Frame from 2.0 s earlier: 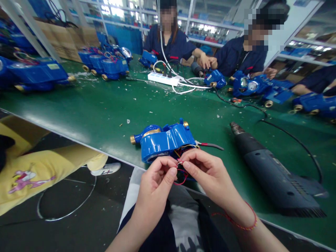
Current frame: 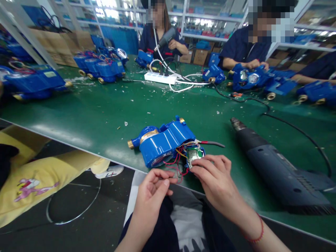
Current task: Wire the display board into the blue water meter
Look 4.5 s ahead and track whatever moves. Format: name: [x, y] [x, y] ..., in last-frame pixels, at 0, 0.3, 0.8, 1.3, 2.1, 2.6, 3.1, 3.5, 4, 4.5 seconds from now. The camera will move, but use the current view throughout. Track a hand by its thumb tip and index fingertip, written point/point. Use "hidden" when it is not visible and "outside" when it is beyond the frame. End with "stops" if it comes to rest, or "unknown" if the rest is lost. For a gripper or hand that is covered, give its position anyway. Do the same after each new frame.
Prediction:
blue water meter: [163, 142] [163, 142] [165, 137] [165, 134] [165, 135] [165, 129] [164, 138] stops
display board in blue casing: [195, 156] [198, 149] [199, 144] [193, 145] [200, 152] [197, 150] [198, 158] [197, 163] [197, 164] [203, 156]
left hand: [170, 176]/[167, 179] [159, 176]/[162, 175] [166, 151]/[164, 132] [165, 144]/[161, 127] [160, 144]/[162, 126] [160, 135]/[164, 132] [181, 147]/[181, 142] [178, 159]/[178, 156] [191, 170]/[188, 165] [199, 177]/[201, 175]
right hand: [198, 170]/[190, 170] [197, 167]/[193, 160] [199, 152]/[198, 157] [181, 153]/[181, 149] [191, 140]/[194, 141] [190, 135]/[188, 134] [197, 142]/[197, 143] [195, 174]/[185, 164] [204, 180]/[200, 171] [203, 165]/[203, 142]

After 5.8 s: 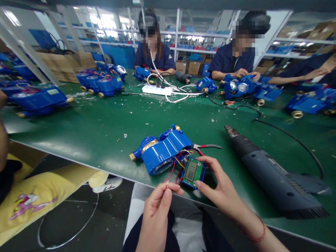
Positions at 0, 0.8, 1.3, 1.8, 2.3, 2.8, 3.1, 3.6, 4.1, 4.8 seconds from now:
display board in blue casing: [193, 172] [191, 170] [193, 166] [194, 170] [202, 172] [207, 157] [206, 160] [204, 161] [204, 166] [202, 167]
left hand: [171, 186]/[177, 188] [171, 186]/[175, 184] [182, 191]/[187, 191] [178, 188]/[180, 187] [191, 185]/[193, 172] [177, 168]/[179, 164] [185, 166]/[183, 158] [180, 164]/[181, 166] [177, 167]/[175, 168] [177, 167]/[175, 170]
right hand: [197, 180]/[198, 161] [189, 169]/[187, 171] [188, 161]/[188, 166] [190, 167]/[188, 169] [204, 172]/[195, 168] [205, 150]/[202, 146] [205, 153]/[203, 147] [205, 157]/[203, 151] [205, 162]/[203, 156] [203, 165]/[202, 159]

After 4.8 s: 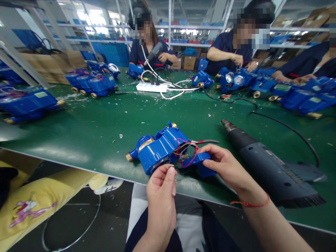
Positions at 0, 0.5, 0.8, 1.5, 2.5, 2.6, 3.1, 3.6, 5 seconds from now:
display board in blue casing: [200, 164] [197, 164] [191, 168] [191, 160] stops
left hand: [174, 165]/[172, 168] [172, 170]/[169, 172] [171, 170]/[169, 172] [177, 173]/[175, 174] [185, 175]/[182, 179] [183, 176]/[180, 182] [179, 181]/[177, 183] [182, 181]/[179, 181] [179, 177]/[177, 185]
right hand: [200, 162]/[199, 155] [210, 164]/[198, 164] [202, 183]/[187, 171] [199, 169]/[198, 173] [203, 174]/[202, 176] [202, 174]/[201, 176] [198, 177]/[198, 179] [183, 179]/[184, 184] [190, 174]/[187, 180]

